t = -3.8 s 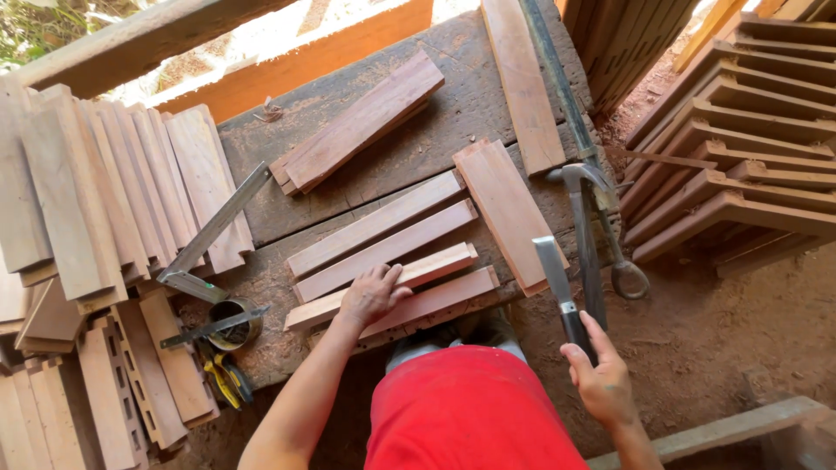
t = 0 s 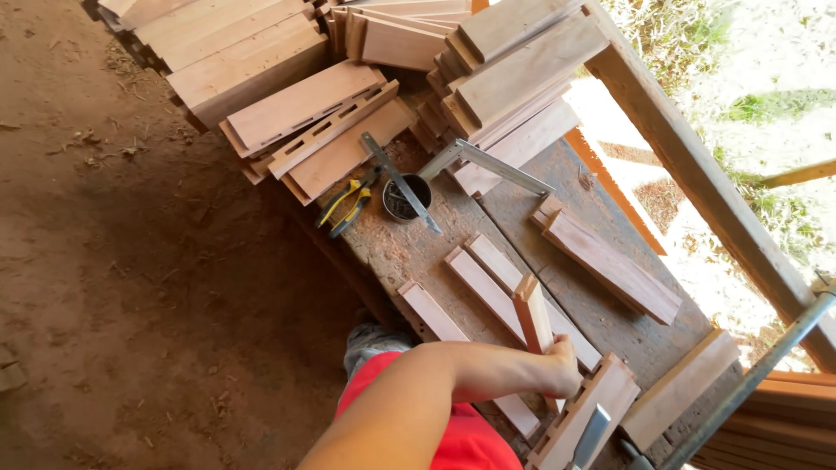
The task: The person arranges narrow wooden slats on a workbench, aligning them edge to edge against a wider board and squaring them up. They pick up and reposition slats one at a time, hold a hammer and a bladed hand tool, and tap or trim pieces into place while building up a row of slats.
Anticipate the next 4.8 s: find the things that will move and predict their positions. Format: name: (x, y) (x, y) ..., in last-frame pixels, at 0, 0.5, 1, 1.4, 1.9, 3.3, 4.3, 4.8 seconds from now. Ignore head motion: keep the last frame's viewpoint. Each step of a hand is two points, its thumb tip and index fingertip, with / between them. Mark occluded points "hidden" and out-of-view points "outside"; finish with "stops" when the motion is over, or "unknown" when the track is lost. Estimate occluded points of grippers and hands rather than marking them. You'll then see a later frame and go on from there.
narrow wooden slat: (494, 296) (494, 296) (532, 326) (544, 329) (554, 390) (559, 365) (583, 326) (582, 332)
narrow wooden slat: (537, 333) (523, 338) (550, 368) stops
left hand: (553, 386)/(558, 374) (537, 356)/(542, 359) (535, 336)/(541, 318) (558, 349)/(581, 329) (553, 422)/(580, 403) (574, 379)/(593, 381) (573, 356)/(578, 348) (588, 356)/(587, 350)

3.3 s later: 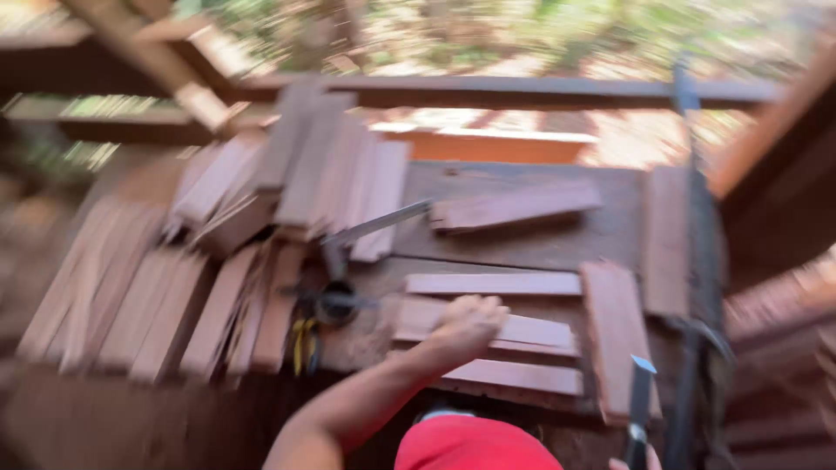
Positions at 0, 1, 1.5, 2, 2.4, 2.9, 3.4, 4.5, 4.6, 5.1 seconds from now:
chisel with black handle: hidden hidden hidden (651, 456) (633, 439) (631, 428) (530, 383) (556, 268) (567, 262) (581, 261)
claw hammer: (684, 389) (684, 389) (684, 389) (684, 389) (684, 389) (684, 389) (684, 389) (702, 468) outside outside
narrow wooden slat: (486, 326) (455, 291) (450, 297) (482, 265) (465, 313) (461, 312) (470, 306) stops
left hand: (486, 328)/(496, 315) (474, 313)/(477, 303) (475, 304)/(476, 300) (493, 277)/(496, 267) (475, 311)/(474, 316) (468, 309)/(470, 311) (545, 392)/(555, 381) (590, 279)/(574, 279) (601, 275)/(584, 274) (630, 282)/(606, 262)

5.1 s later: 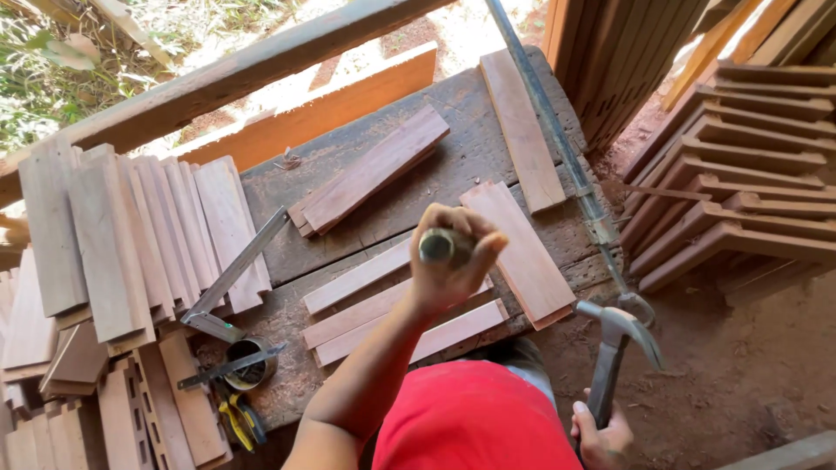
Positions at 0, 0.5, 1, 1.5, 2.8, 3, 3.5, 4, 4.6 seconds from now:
chisel with black handle: (441, 245) (473, 240) (478, 248) hidden (472, 267) (463, 255) (439, 223) (392, 218) (547, 268)
claw hammer: (606, 368) (596, 371) (583, 362) (501, 292) (572, 346) (497, 295) (589, 327) (581, 247) (586, 266)
left hand: (500, 245)/(466, 235) (501, 246)/(486, 251) (500, 256)/(487, 259) (493, 269)/(485, 268) (495, 277)/(486, 273) (497, 273)/(484, 271) (474, 217)/(464, 231) (402, 207)/(395, 225) (514, 339)/(527, 310)
right hand: (582, 409)/(587, 395) (574, 383)/(578, 373) (567, 382)/(577, 369) (518, 337)/(528, 296) (548, 366)/(581, 334) (507, 338)/(516, 294) (569, 329)/(586, 309) (575, 264)/(585, 245) (543, 280)/(523, 268)

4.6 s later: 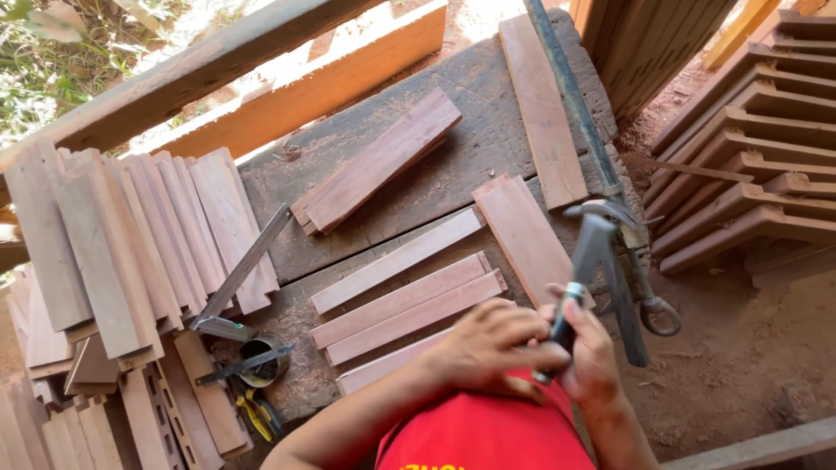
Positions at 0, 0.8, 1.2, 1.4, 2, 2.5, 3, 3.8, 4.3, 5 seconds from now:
chisel with black handle: (575, 295) (529, 318) (524, 307) (527, 304) (528, 305) (541, 288) (532, 298) (524, 308) (515, 307) (587, 284)
narrow wooden slat: (400, 300) (402, 291) (403, 297) (403, 297) (402, 297) (404, 296) (405, 293) (402, 297) (401, 299) (361, 279)
left hand: (536, 372)/(552, 346) (416, 295)/(402, 271) (423, 301)/(411, 276) (424, 301)/(414, 277) (429, 299)/(421, 275) (428, 300)/(425, 277) (429, 300)/(424, 277) (427, 299)/(420, 275) (427, 298)/(418, 274) (356, 278)/(357, 270)
right hand: (569, 306)/(548, 289) (532, 363)/(540, 334) (538, 351)/(546, 317) (542, 344)/(546, 314) (544, 341)/(547, 314) (556, 315)/(550, 293) (548, 333)/(544, 307) (536, 345)/(542, 318) (525, 344)/(532, 316) (584, 331)/(605, 298)

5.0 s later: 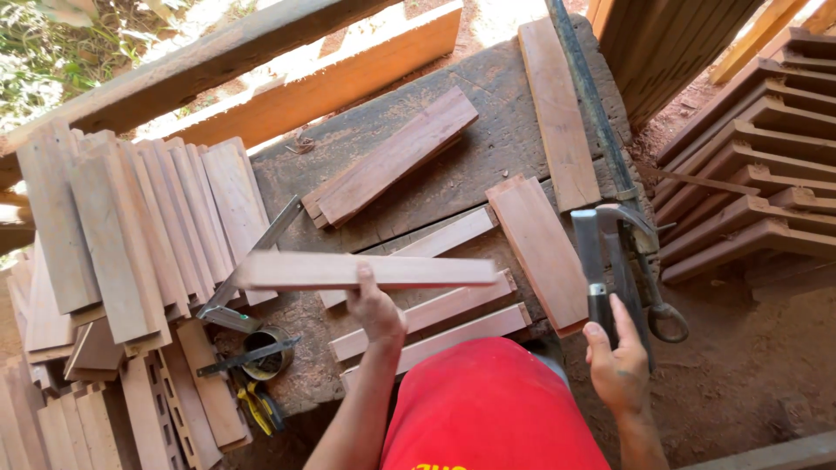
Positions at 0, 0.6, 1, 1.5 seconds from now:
chisel with black handle: (596, 282) (578, 298) (588, 296) (595, 278)
narrow wooden slat: (370, 272) (403, 279) stops
left hand: (363, 270)/(364, 263) (400, 287)/(400, 283) (406, 289)/(410, 268) (396, 293)/(400, 273)
right hand: (592, 328)/(612, 296) (574, 345)/(592, 315) (582, 343)/(600, 317) (591, 324)/(609, 298)

